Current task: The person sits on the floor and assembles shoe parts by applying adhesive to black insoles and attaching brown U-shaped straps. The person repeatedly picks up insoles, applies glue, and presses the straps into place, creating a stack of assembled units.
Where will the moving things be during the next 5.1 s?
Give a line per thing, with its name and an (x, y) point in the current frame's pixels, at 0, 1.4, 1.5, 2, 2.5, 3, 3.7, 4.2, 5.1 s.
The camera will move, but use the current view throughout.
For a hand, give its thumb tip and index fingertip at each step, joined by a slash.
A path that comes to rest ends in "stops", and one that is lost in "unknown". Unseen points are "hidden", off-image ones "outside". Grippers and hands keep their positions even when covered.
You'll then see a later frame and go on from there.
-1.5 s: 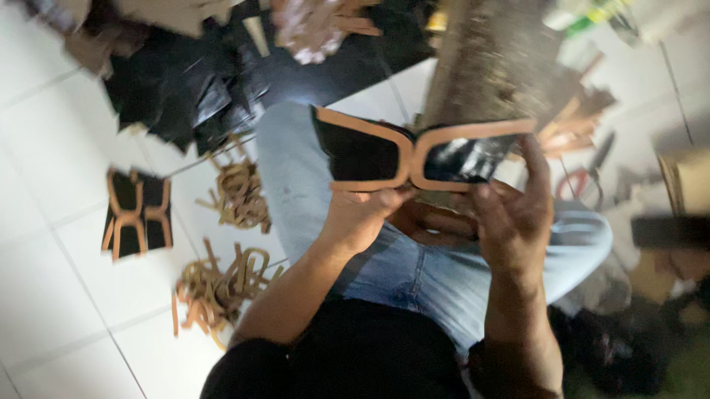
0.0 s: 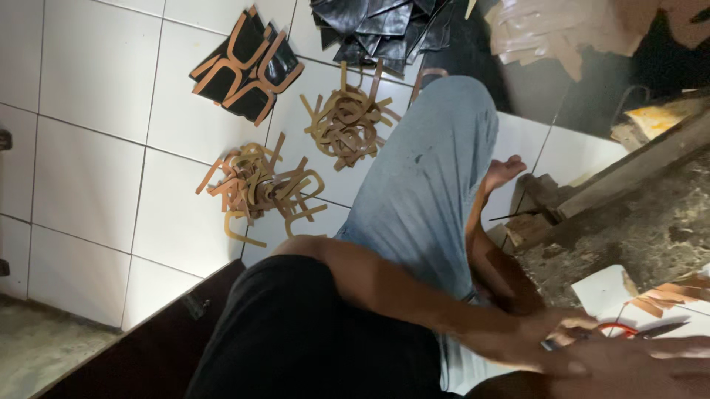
glossy black insole with traced lines: hidden (428, 40) (475, 110) (589, 228) (595, 229) (591, 285) (599, 292) (613, 296) (617, 278)
left hand: (597, 368)/(608, 316) (436, 76)/(444, 34) (470, 137)/(495, 96) (597, 222)/(615, 212) (606, 218)/(617, 215) (602, 280)/(612, 276) (608, 294)/(614, 293) (620, 298)/(627, 296) (623, 281)/(643, 270)
right hand: (584, 337)/(613, 318) (687, 298)/outside outside outside outside (709, 352)/(691, 317) (678, 360)/(656, 323) (648, 363)/(630, 326) (617, 357)/(602, 322)

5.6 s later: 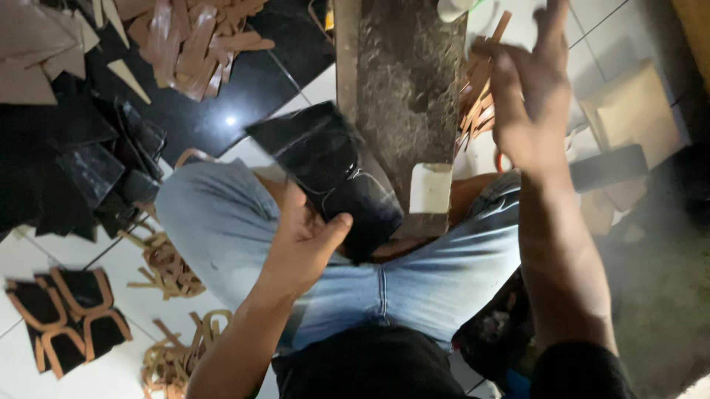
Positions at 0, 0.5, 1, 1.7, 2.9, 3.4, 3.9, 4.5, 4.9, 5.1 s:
glossy black insole with traced lines: (336, 181) (328, 151) (334, 147) (372, 182) (372, 193) (363, 186) (326, 177) (372, 215) (348, 184) (348, 179)
left hand: (347, 220)/(322, 156) (334, 190)/(332, 149) (339, 185)/(337, 145) (358, 233)/(370, 192) (362, 245)/(371, 194) (358, 235)/(349, 164) (367, 221)/(332, 164) (355, 258)/(358, 207) (348, 229)/(340, 165) (350, 219)/(335, 157)
right hand: (503, 67)/(486, 55) (491, 23)/(476, 9) (498, 36)/(482, 26) (431, 218)/(407, 204) (443, 249)/(416, 230) (442, 284)/(414, 260) (417, 256)/(451, 182) (448, 121)/(448, 50) (463, 13)/outside (474, 8)/outside

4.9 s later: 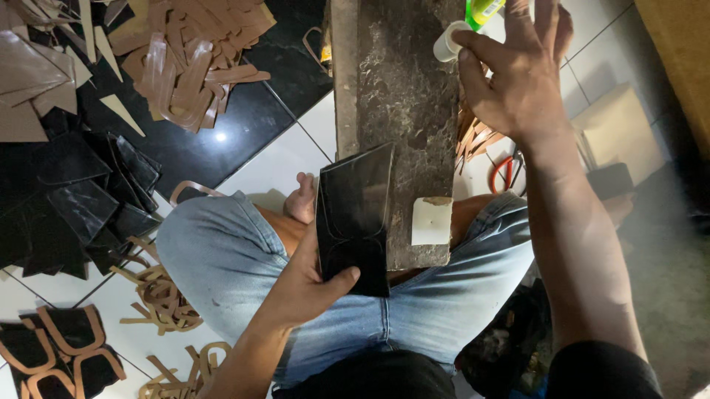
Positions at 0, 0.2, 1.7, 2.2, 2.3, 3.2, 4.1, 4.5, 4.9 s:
glossy black insole with traced lines: (355, 227) (355, 221) (394, 253) (396, 247) (396, 245) (346, 198) (383, 224) (392, 232) (390, 231)
left hand: (357, 274)/(345, 207) (358, 264)/(341, 199) (388, 306)/(384, 232) (394, 303)/(378, 220) (394, 300)/(378, 218) (360, 259)/(331, 189) (372, 288)/(374, 227) (378, 300)/(382, 235) (377, 297)/(376, 229)
right hand: (469, 58)/(460, 41) (481, 54)/(472, 41) (480, 258)/(450, 235) (444, 282)/(426, 255) (437, 283)/(420, 257) (479, 59)/(466, 47) (448, 256)/(438, 252) (445, 266)/(419, 251) (458, 289)/(430, 268)

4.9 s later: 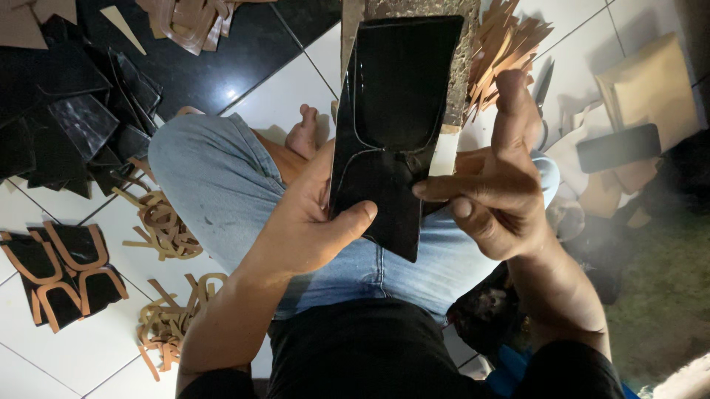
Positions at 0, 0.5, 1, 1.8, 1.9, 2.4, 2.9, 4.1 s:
glossy black insole with traced lines: (392, 142) (384, 135) (392, 146) (385, 138) (380, 136) (365, 122) (399, 121) (423, 105)
left hand: (372, 211)/(377, 140) (375, 202)/(376, 124) (379, 216)/(385, 145) (377, 202)/(374, 121) (371, 197)/(364, 117) (366, 185)/(339, 111) (405, 176)/(366, 115) (201, 287)/(192, 282)
right hand: (456, 202)/(430, 184) (452, 255)/(422, 234) (446, 234)/(429, 209) (444, 267)/(437, 250) (442, 263)/(446, 240) (475, 259)/(464, 222) (506, 194)/(501, 162) (449, 188)/(438, 175)

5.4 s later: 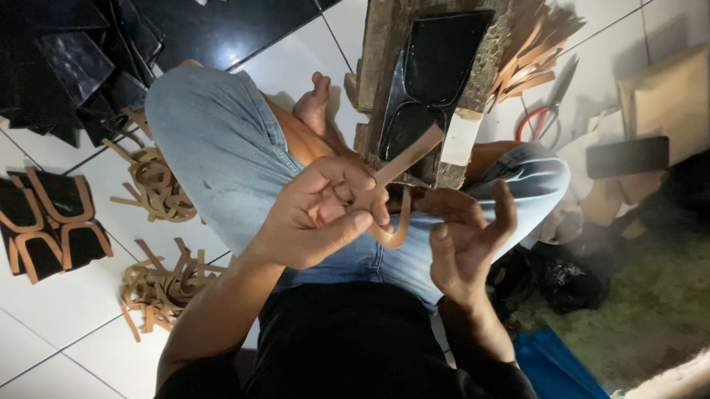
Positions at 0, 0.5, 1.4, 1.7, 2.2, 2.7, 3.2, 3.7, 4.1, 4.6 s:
brown U-shaped strap, narrow: (395, 199) (408, 212) (230, 178) stops
brown U-shaped strap, wide: hidden hidden hidden (225, 286) (199, 288) (323, 268) (399, 219) (435, 183) (448, 137) (442, 95)
left hand: (362, 223)/(366, 190) (389, 219)/(418, 172) (138, 218)/(123, 208) (225, 290)/(212, 275) (196, 291)/(199, 285) (321, 302)/(323, 282) (368, 256)/(379, 228) (422, 217)/(436, 201) (420, 143)/(422, 134) (412, 97)/(408, 84)
right hand: (437, 227)/(503, 186) (432, 218)/(516, 184) (422, 227)/(437, 188) (412, 220)/(436, 186) (402, 226)/(422, 193) (370, 287)/(419, 213) (392, 259)/(413, 213) (473, 231)/(514, 174) (471, 159)/(576, 100) (461, 113)/(543, 59)

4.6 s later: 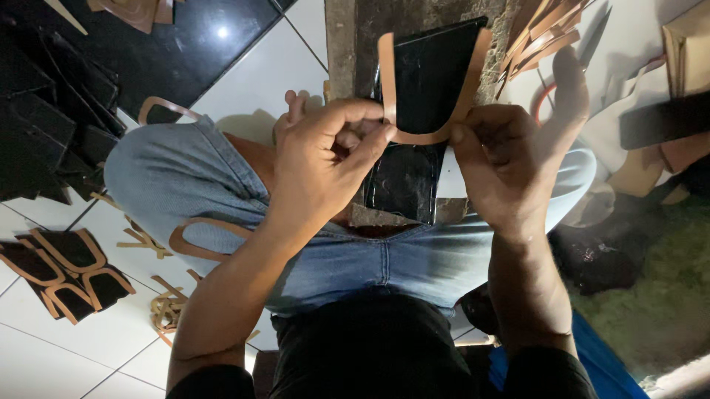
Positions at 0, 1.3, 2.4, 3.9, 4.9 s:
brown U-shaped strap, wide: (427, 124) (422, 122) (414, 108) (420, 107) (431, 82)
left hand: (388, 132)/(381, 120) (418, 172)/(413, 139) (417, 167)/(422, 132) (440, 164)/(441, 123) (434, 125)/(433, 109)
right hand: (458, 129)/(568, 65) (449, 129)/(540, 63) (495, 34)/outside (479, 21)/outside (487, 13)/outside

